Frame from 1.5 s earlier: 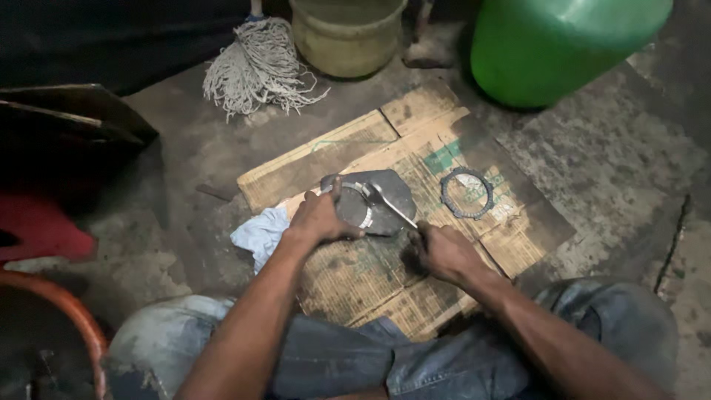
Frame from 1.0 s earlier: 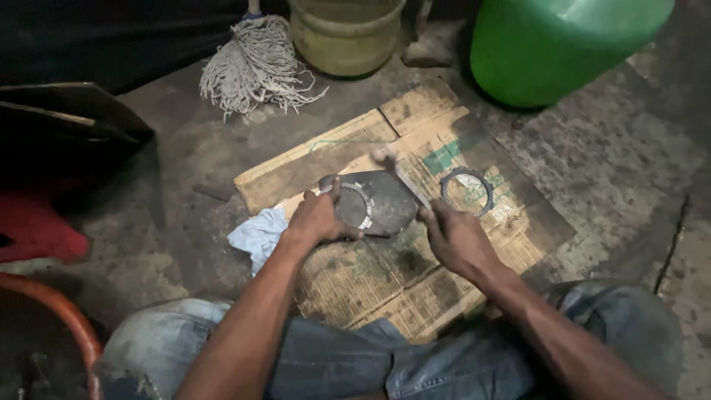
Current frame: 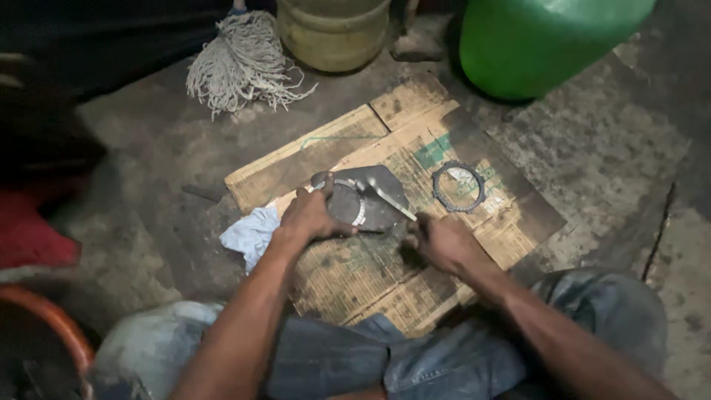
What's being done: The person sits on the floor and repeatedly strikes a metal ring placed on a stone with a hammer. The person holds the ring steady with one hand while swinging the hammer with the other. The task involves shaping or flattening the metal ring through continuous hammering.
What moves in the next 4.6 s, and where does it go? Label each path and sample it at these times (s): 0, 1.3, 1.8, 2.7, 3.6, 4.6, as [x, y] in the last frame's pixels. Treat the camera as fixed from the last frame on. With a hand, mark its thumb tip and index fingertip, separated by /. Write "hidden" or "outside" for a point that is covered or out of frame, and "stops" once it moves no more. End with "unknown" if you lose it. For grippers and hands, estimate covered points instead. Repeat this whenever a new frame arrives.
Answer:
open-ended steel wrench: [393, 203] [390, 204] [400, 191] [399, 191] [409, 178] [396, 195]
right hand: [409, 230]/[415, 226] [408, 234]/[411, 218] [414, 220]/[420, 218] [407, 220]/[419, 226] [417, 208]/[421, 208] [409, 221]/[417, 221]

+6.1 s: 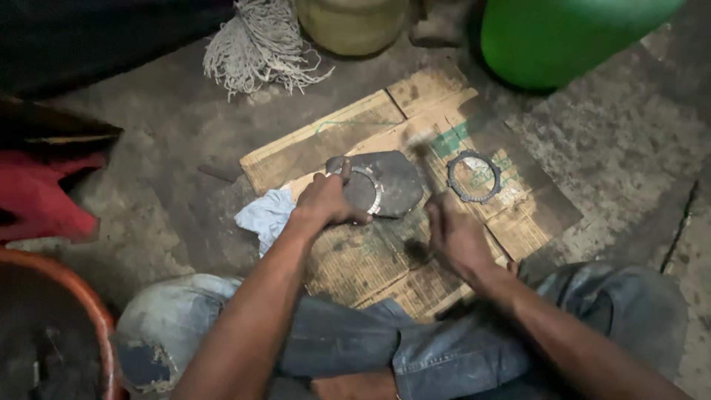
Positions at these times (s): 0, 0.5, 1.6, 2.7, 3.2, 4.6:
open-ended steel wrench: [429, 171] [415, 187] [423, 170] [403, 202] [430, 172] [401, 204]
right hand: [432, 208]/[434, 205] [425, 216]/[432, 216] [428, 204]/[438, 209] [413, 233]/[425, 231] [434, 207]/[443, 211] [420, 237]/[427, 230]

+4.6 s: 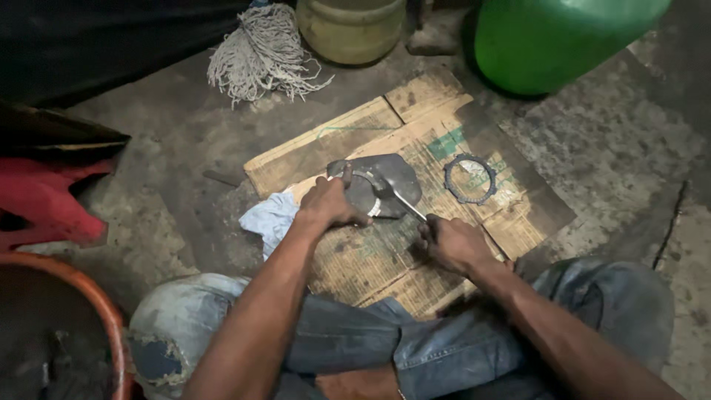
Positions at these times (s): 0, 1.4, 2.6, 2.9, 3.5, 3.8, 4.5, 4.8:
open-ended steel wrench: [403, 201] [413, 186] [414, 190] [411, 186] [430, 168] [423, 173] stops
left hand: [366, 227]/[348, 181] [367, 225]/[344, 162] [363, 228]/[342, 174] [363, 226]/[343, 165] [364, 226]/[343, 183] stops
right hand: [422, 233]/[428, 226] [428, 213]/[435, 213] [418, 224]/[430, 219] [423, 212]/[427, 209] [436, 199]/[437, 204] [433, 203]/[434, 204] [431, 205]/[440, 209] [432, 208]/[439, 212]

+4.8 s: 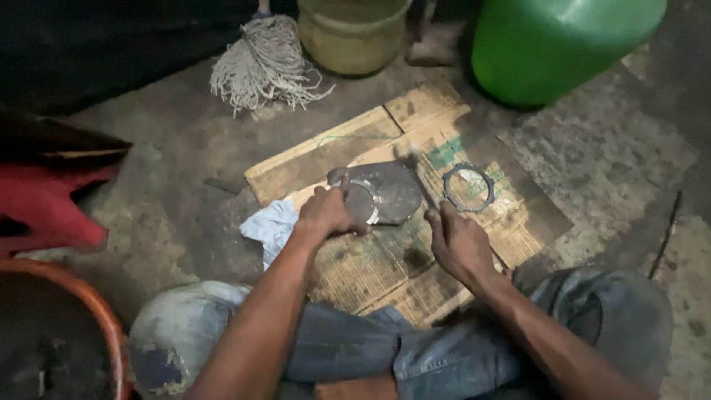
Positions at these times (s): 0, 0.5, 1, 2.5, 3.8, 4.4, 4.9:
open-ended steel wrench: [423, 186] [401, 211] [396, 210] [413, 183] [403, 197] [418, 175] [396, 209]
toothed metal ring: [355, 203] [355, 202] [351, 200] [346, 193] stops
left hand: [365, 235]/[344, 194] [361, 234]/[344, 175] [368, 233]/[322, 170] [351, 217]/[323, 172] [354, 217]/[324, 168] [353, 215]/[325, 170] [351, 210]/[324, 168]
right hand: [431, 216]/[439, 221] [418, 243]/[424, 233] [410, 234]/[420, 234] [422, 209]/[425, 204] [415, 216]/[420, 219] [430, 206]/[428, 212] [407, 231]/[414, 233]

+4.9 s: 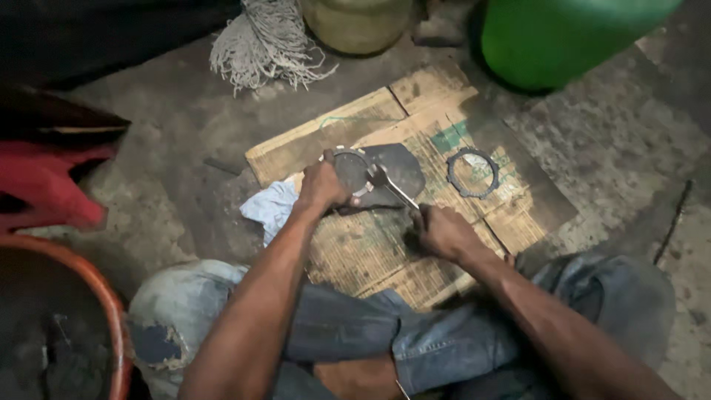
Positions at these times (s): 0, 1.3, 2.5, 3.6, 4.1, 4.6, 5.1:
open-ended steel wrench: [400, 192] [427, 165] [402, 182] [421, 162] [419, 172] [412, 175] [433, 151]
right hand: [411, 214]/[418, 217] [430, 195]/[434, 197] [416, 206]/[426, 209] [431, 191]/[437, 187] [423, 203]/[425, 191] [427, 202]/[435, 201] [436, 185]/[436, 183]

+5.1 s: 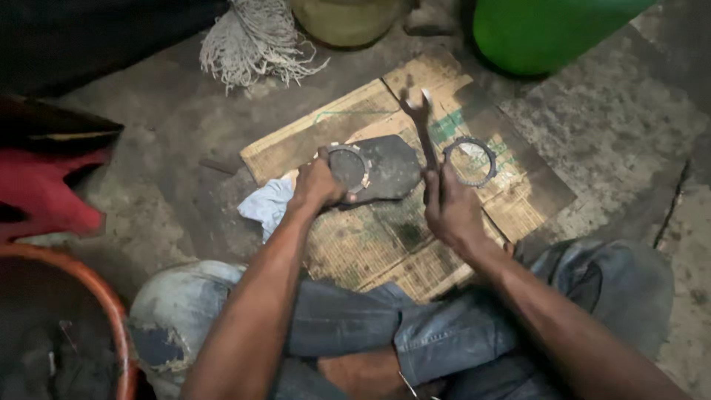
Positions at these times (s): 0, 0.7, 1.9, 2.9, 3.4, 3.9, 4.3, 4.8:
open-ended steel wrench: [427, 144] [421, 161] [391, 188] [401, 177] [402, 171] [420, 145] [412, 148] [400, 169]
left hand: [351, 197]/[324, 151] [353, 200]/[317, 144] [355, 201]/[318, 150] [342, 194]/[324, 157] [343, 181]/[322, 148] [342, 189]/[323, 147] [346, 187]/[321, 145] [345, 196]/[322, 143]
right hand: [430, 179]/[431, 178] [424, 196]/[431, 194] [410, 212]/[418, 209] [410, 197]/[418, 209] [415, 199]/[423, 195] [430, 183]/[429, 183] [419, 184]/[429, 186] [407, 199]/[410, 196]

